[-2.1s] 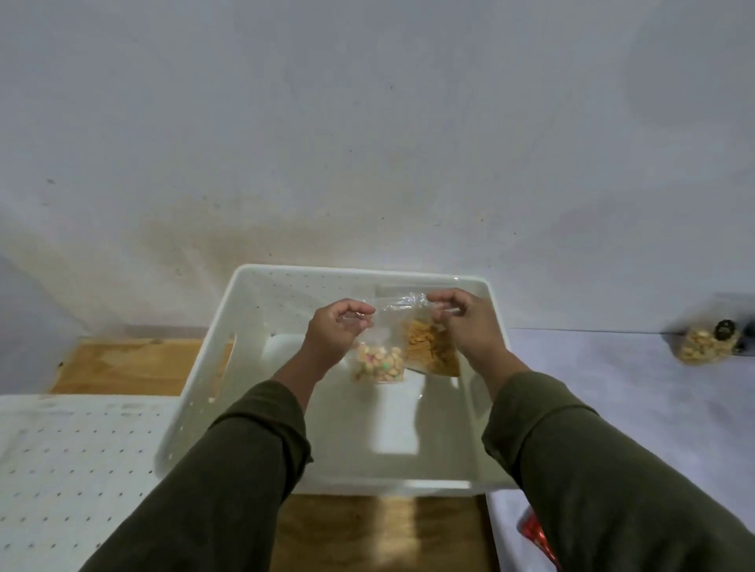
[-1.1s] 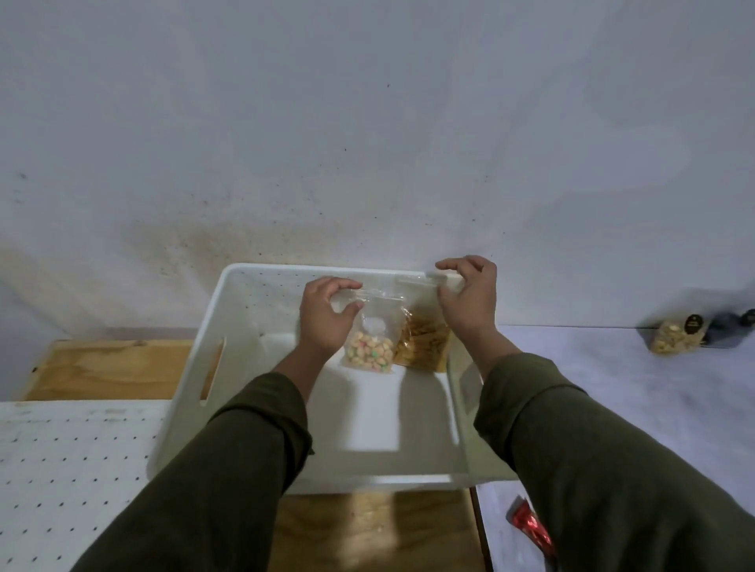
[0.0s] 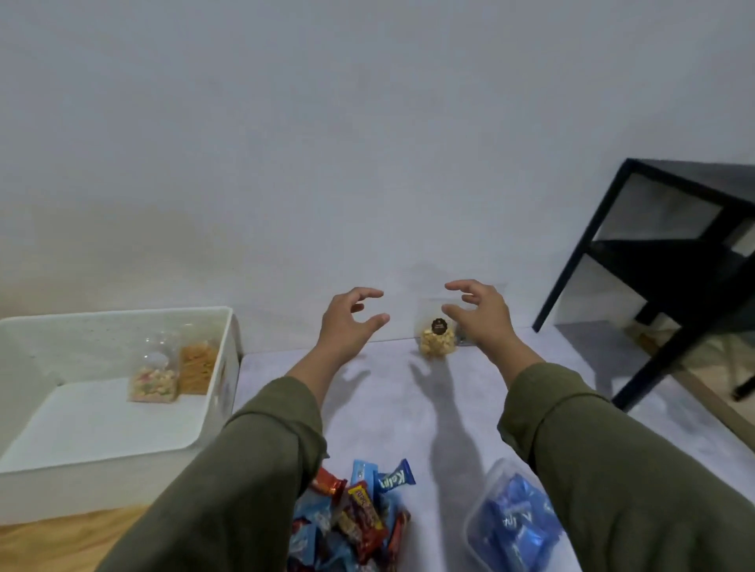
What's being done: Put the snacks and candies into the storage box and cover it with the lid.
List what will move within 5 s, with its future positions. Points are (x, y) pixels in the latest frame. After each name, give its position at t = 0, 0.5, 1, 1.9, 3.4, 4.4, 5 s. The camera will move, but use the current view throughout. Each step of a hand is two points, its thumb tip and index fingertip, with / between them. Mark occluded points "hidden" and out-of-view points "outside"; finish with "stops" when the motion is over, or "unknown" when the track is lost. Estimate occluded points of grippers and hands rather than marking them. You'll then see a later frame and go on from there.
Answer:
bag of yellow snacks: (436, 335) (436, 335) (439, 334) (433, 334) (78, 371) (147, 396) (146, 394)
bag of dark snacks: (465, 330) (465, 330) (477, 325) (483, 329) (142, 353) (189, 381) (192, 382)
left hand: (387, 314)/(382, 294) (448, 331)/(443, 318) (454, 332)/(442, 315) (433, 314)/(440, 293) (71, 338)/(65, 307) (135, 367)/(145, 349) (117, 339)/(122, 316)
right hand: (443, 305)/(443, 287) (502, 321)/(501, 308) (491, 318)/(487, 304) (489, 303)/(483, 283) (151, 309)/(129, 290) (197, 342)/(176, 332) (171, 307)/(185, 286)

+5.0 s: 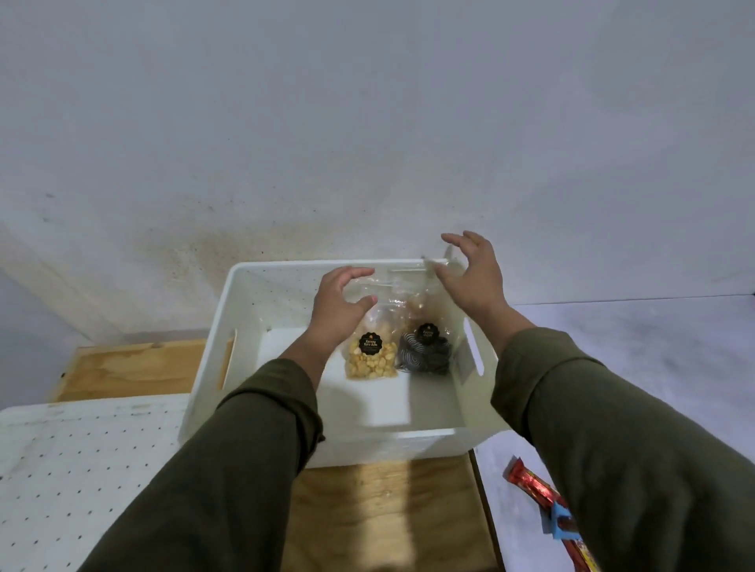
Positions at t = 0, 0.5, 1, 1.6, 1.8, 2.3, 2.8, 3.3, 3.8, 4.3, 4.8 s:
left hand: (375, 296)/(373, 269) (595, 278)/(561, 232) outside outside outside outside outside outside outside outside outside
right hand: (434, 262)/(442, 236) (683, 296)/(725, 252) outside outside outside outside outside outside outside outside outside

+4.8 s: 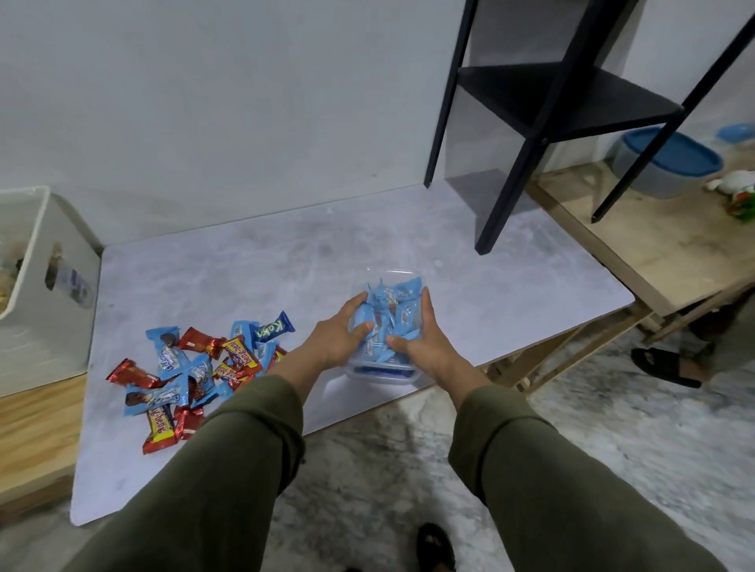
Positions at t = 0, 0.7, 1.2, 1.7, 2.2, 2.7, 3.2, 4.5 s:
clear tub of light blue candies: (387, 320) (384, 313) (367, 293) (122, 250) outside outside outside outside
clear tub of dark blue candies: (383, 367) (384, 360) (374, 343) (181, 310) outside outside outside outside
left hand: (370, 318)/(363, 290) (385, 312)/(356, 279) (372, 296)/(337, 263) (112, 261)/(56, 210) outside outside outside outside
right hand: (384, 341)/(410, 289) (388, 323)/(395, 284) (378, 307)/(377, 257) (119, 277)/(127, 195) outside outside outside outside

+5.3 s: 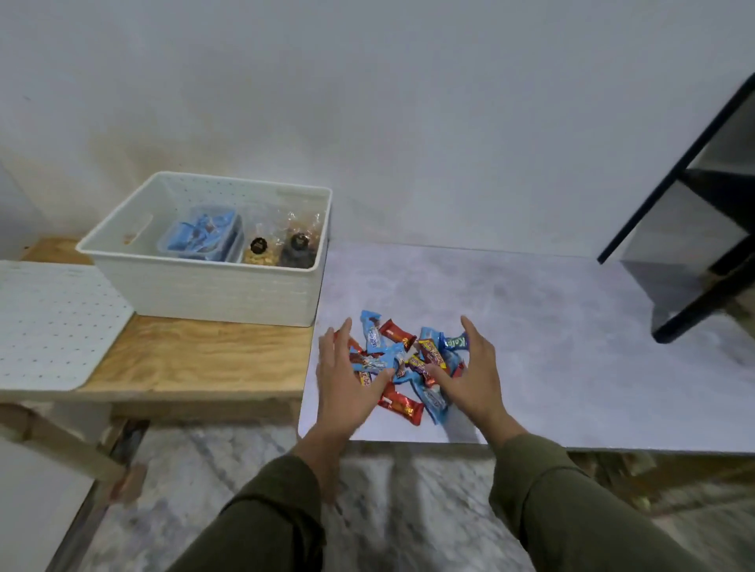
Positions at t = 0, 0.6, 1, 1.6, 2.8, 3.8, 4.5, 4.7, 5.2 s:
handful of red and blue wrapped candies: (380, 380) (380, 380) (386, 361) (388, 355) (251, 254) hidden hidden (252, 274) (252, 274)
handful of red and blue wrapped candies: (428, 380) (428, 380) (425, 363) (437, 362) (284, 261) hidden hidden hidden (280, 272)
handful of red and blue wrapped candies: (368, 336) (368, 336) (368, 336) (368, 336) (368, 336) (368, 336) (368, 336) (368, 336) (377, 303)
handful of red and blue wrapped candies: (431, 340) (431, 340) (431, 340) (431, 340) (431, 340) (431, 340) (431, 340) (431, 340) (402, 312)
left hand: (394, 366)/(350, 317) (416, 407)/(391, 342) (407, 377)/(396, 353) (401, 362)/(397, 349) (242, 236)/(248, 213) (414, 390)/(381, 339) (406, 342)/(393, 300) (396, 334)/(388, 302) (385, 326)/(381, 307)
right hand: (427, 364)/(462, 317) (416, 403)/(440, 350) (415, 373)/(419, 358) (431, 369)/(439, 353) (258, 255)/(270, 229) (441, 391)/(457, 339) (419, 353)/(422, 309) (408, 346)/(407, 303) (395, 330)/(394, 301)

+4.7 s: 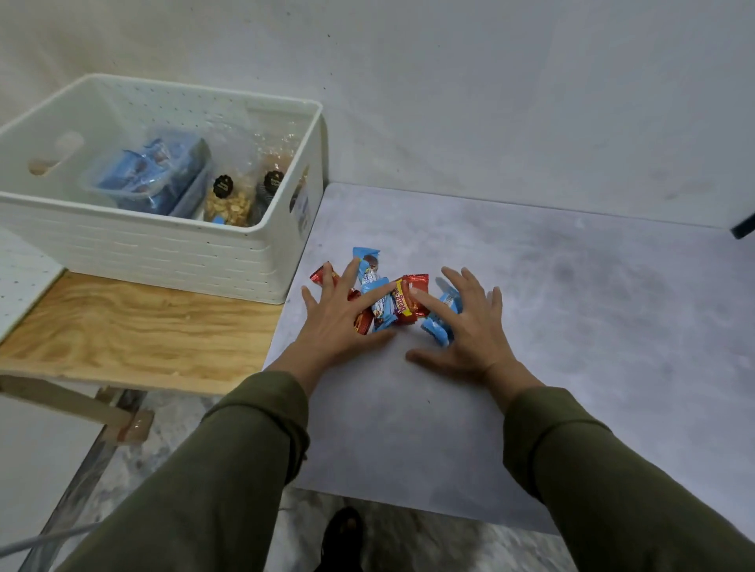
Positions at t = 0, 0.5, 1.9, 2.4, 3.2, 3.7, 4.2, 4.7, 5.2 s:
handful of red and blue wrapped candies: (367, 291) (370, 282) (305, 206) (163, 140) hidden hidden hidden hidden hidden
handful of red and blue wrapped candies: (427, 304) (410, 291) (414, 242) (231, 161) hidden hidden hidden hidden hidden
white perforated lid: (20, 277) (20, 277) (20, 277) (20, 277) (20, 277) (20, 277) (20, 277) (15, 281) outside
left hand: (395, 326)/(390, 278) (381, 314)/(381, 283) (284, 239)/(303, 220) (160, 166)/(165, 149) (62, 145)/(57, 114) outside outside outside outside
right hand: (407, 349)/(415, 284) (393, 322)/(398, 277) (392, 248)/(411, 232) (199, 162)/(229, 144) (68, 142)/(116, 105) outside outside outside/(13, 310) outside

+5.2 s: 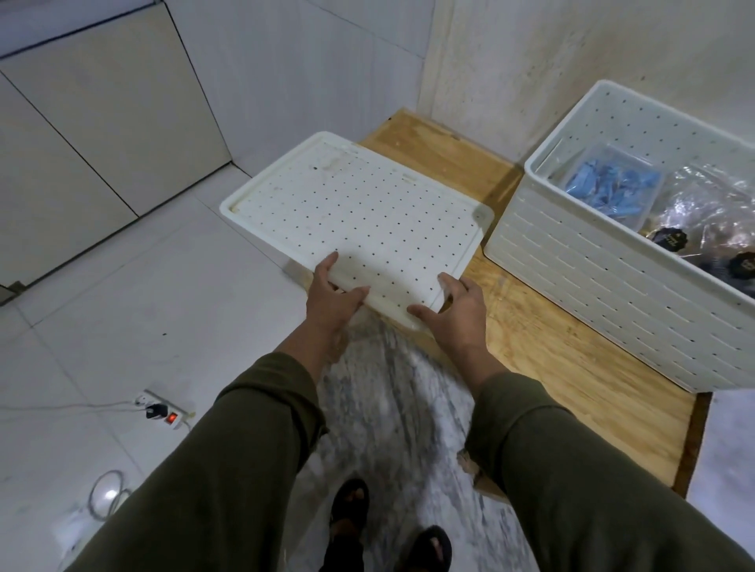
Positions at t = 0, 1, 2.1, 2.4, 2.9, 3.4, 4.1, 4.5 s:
white perforated lid: (357, 224) (341, 214) (669, 207) (714, 186) (717, 200) (716, 215) (717, 188) (694, 207)
left hand: (368, 290)/(341, 255) (384, 306)/(237, 258) outside/(580, 259) outside/(622, 211) outside/(657, 219) outside/(669, 229) outside/(649, 233) outside/(637, 224)
right hand: (410, 303)/(445, 273) (472, 318)/(510, 250) outside outside outside outside outside outside

